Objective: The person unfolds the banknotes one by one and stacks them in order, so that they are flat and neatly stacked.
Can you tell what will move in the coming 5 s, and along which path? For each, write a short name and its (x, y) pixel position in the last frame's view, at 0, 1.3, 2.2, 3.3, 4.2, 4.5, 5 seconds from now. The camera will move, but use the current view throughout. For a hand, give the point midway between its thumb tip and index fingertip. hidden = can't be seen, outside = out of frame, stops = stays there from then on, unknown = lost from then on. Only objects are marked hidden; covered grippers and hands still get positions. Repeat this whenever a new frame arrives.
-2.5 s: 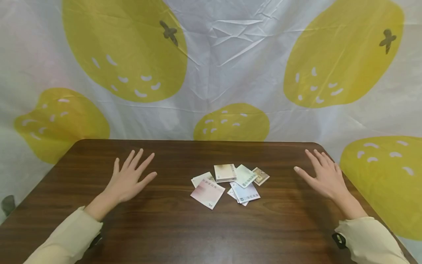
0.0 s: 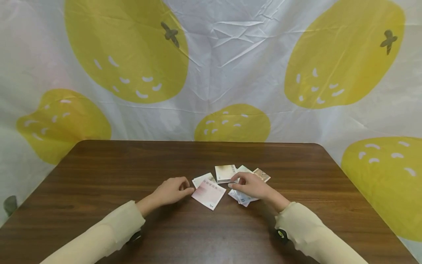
pink 100 banknote: (208, 194) (209, 194) (213, 189) (218, 196) (222, 198) (223, 199) (219, 200)
left hand: (195, 186) (199, 191) (203, 191) (212, 179) stops
right hand: (231, 181) (224, 191) (229, 180) (233, 184) (233, 186) (235, 186) (238, 185)

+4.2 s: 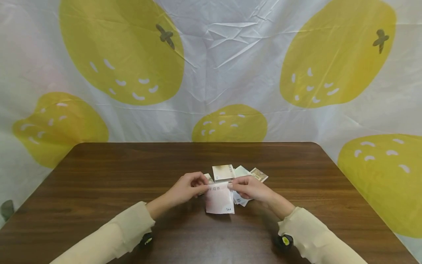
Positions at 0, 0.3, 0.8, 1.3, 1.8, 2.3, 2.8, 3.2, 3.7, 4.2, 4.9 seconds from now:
pink 100 banknote: (220, 198) (221, 199) (217, 201) (220, 202) (222, 210) (225, 221) (226, 225) stops
left hand: (211, 184) (211, 183) (209, 182) (206, 185) (203, 192) (205, 203) (204, 207) (204, 207) (203, 207) (204, 205) (218, 187)
right hand: (231, 186) (233, 186) (236, 185) (243, 186) (247, 193) (249, 202) (250, 208) (250, 208) (250, 208) (250, 203) (259, 179)

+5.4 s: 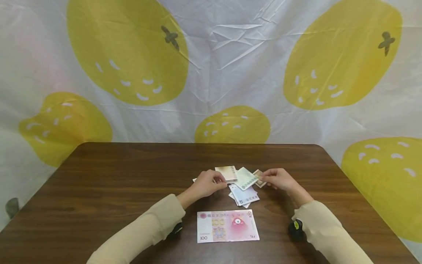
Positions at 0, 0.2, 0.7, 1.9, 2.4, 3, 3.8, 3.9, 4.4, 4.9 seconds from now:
green 50 banknote: (246, 178) (246, 178) (245, 178) (245, 178) (244, 175) (244, 169) (238, 164) (237, 164) (235, 164) (233, 158)
left hand: (227, 181) (230, 178) (235, 176) (236, 180) (235, 178) (237, 171) (227, 163) (227, 164) (225, 167) (225, 167)
right hand: (261, 175) (259, 175) (257, 176) (255, 177) (254, 173) (254, 169) (252, 167) (252, 168) (250, 168) (242, 170)

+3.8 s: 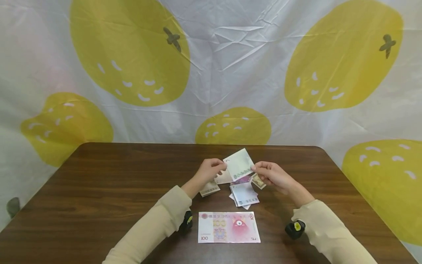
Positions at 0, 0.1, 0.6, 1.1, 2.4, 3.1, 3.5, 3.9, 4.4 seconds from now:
green 50 banknote: (239, 165) (238, 165) (236, 165) (234, 159) (236, 184) (235, 180) (235, 183) (235, 188) (235, 191)
left hand: (228, 164) (227, 165) (226, 168) (226, 168) (224, 171) (222, 176) (223, 177) (229, 171) (231, 175)
right hand: (253, 168) (253, 169) (251, 169) (243, 171) (251, 183) (250, 176) (249, 176) (248, 178) (247, 180)

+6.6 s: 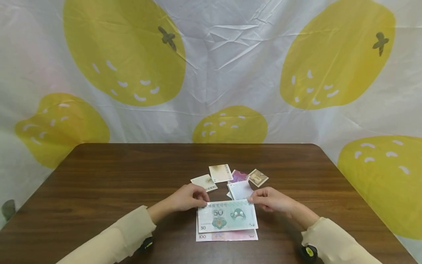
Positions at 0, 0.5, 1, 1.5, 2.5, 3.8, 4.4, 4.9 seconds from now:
green 50 banknote: (228, 216) (226, 223) stops
left hand: (210, 200) (208, 206) (207, 208) (207, 207) (208, 176) (211, 170) (214, 172) (215, 172)
right hand: (250, 199) (250, 207) (250, 208) (250, 209) (245, 179) (238, 169) (233, 170) (232, 171)

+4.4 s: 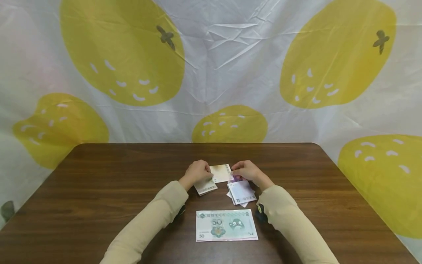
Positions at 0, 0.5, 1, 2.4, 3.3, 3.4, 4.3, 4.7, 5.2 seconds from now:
tan 20 banknote: (221, 173) (221, 173) (221, 173) (225, 163) (224, 176) (225, 178) (227, 183) (228, 183) (223, 189)
left hand: (214, 172) (215, 172) (214, 166) (216, 161) (222, 161) (222, 163) (220, 170) (219, 169) (219, 174)
right hand: (233, 170) (232, 171) (232, 169) (237, 165) (237, 173) (236, 174) (239, 177) stops

